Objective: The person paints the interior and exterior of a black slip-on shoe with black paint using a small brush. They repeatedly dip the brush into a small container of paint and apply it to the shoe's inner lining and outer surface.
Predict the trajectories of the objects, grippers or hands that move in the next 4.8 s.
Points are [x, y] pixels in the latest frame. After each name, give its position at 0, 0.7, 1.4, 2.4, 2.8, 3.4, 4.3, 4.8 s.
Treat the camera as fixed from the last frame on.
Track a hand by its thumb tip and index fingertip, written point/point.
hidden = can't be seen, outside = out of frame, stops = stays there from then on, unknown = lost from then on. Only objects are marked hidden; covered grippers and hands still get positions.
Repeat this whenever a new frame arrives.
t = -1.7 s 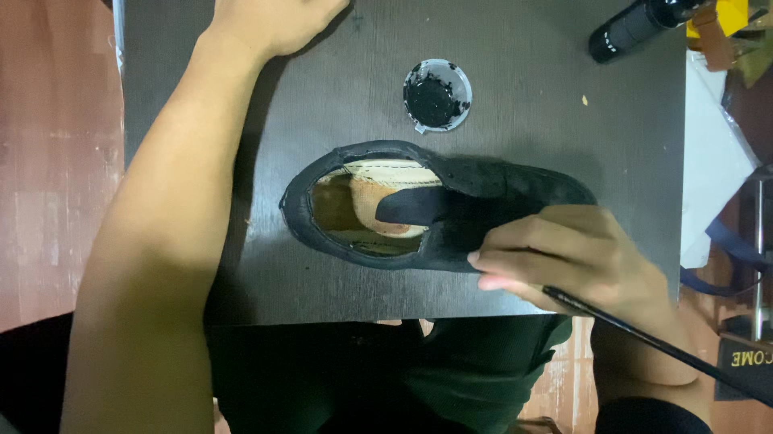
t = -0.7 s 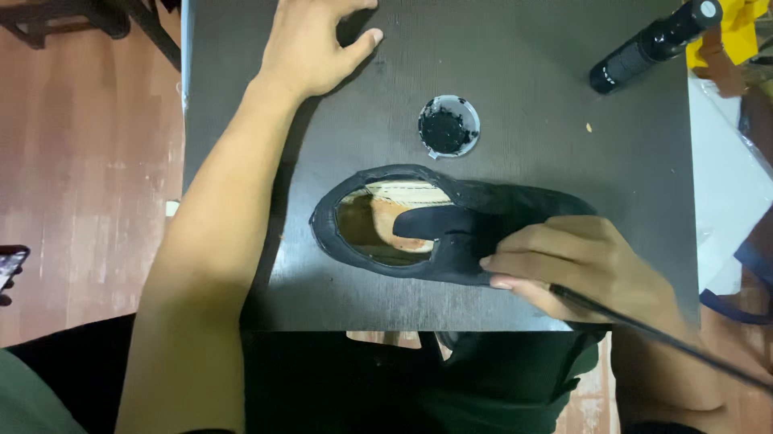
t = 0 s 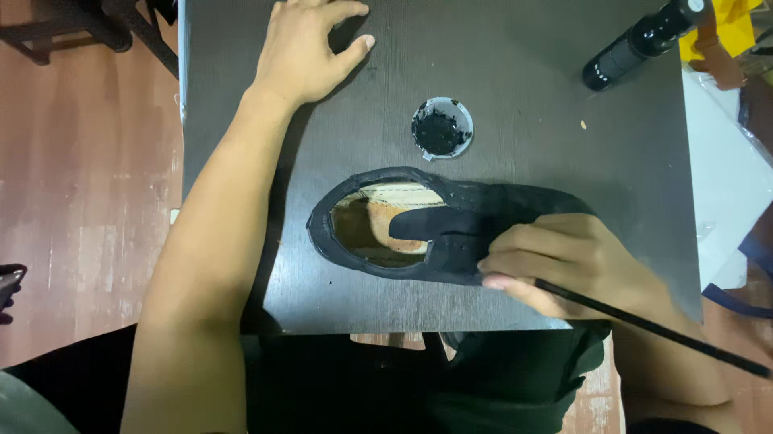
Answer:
thin black paintbrush: [614, 312] [591, 285] [605, 249] [602, 263] [615, 267] [606, 275] [607, 268] [609, 278]
right hand: [485, 282]/[486, 271] [492, 273]/[486, 269] [504, 258]/[505, 255] [504, 275]/[494, 265] [502, 263]/[499, 258] [498, 269]/[486, 254] [494, 260]/[494, 254] [500, 266]/[502, 256]

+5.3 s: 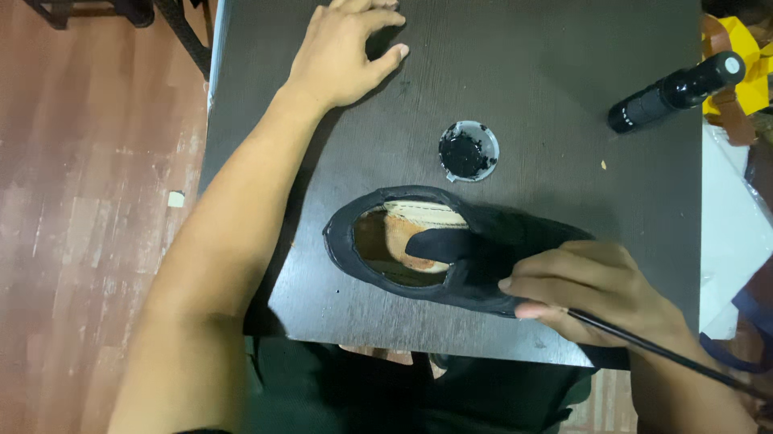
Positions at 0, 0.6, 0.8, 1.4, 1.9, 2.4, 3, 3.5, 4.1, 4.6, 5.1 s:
thin black paintbrush: [628, 336] [625, 334] [635, 334] [622, 328] [617, 326] [633, 352] [608, 337] [627, 356] [630, 365] [617, 348] [622, 351]

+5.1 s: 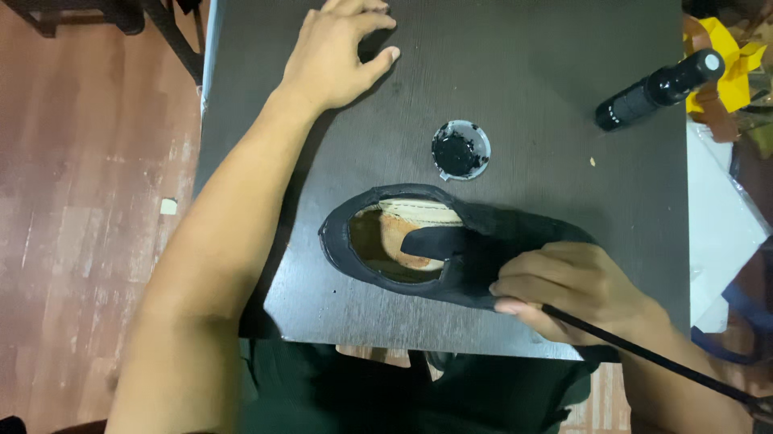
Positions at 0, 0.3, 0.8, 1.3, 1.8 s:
thin black paintbrush: [614, 340] [580, 320] [613, 339] [577, 311] [630, 314]
left hand: [394, 52]/[393, 23] [393, 52]/[391, 22] [393, 53]/[392, 25] [393, 52]/[392, 25] [395, 50]/[381, 36]
right hand: [499, 303]/[500, 295] [494, 303]/[506, 297] [498, 300]/[491, 286] [494, 300]/[501, 295] [513, 289]/[508, 277]

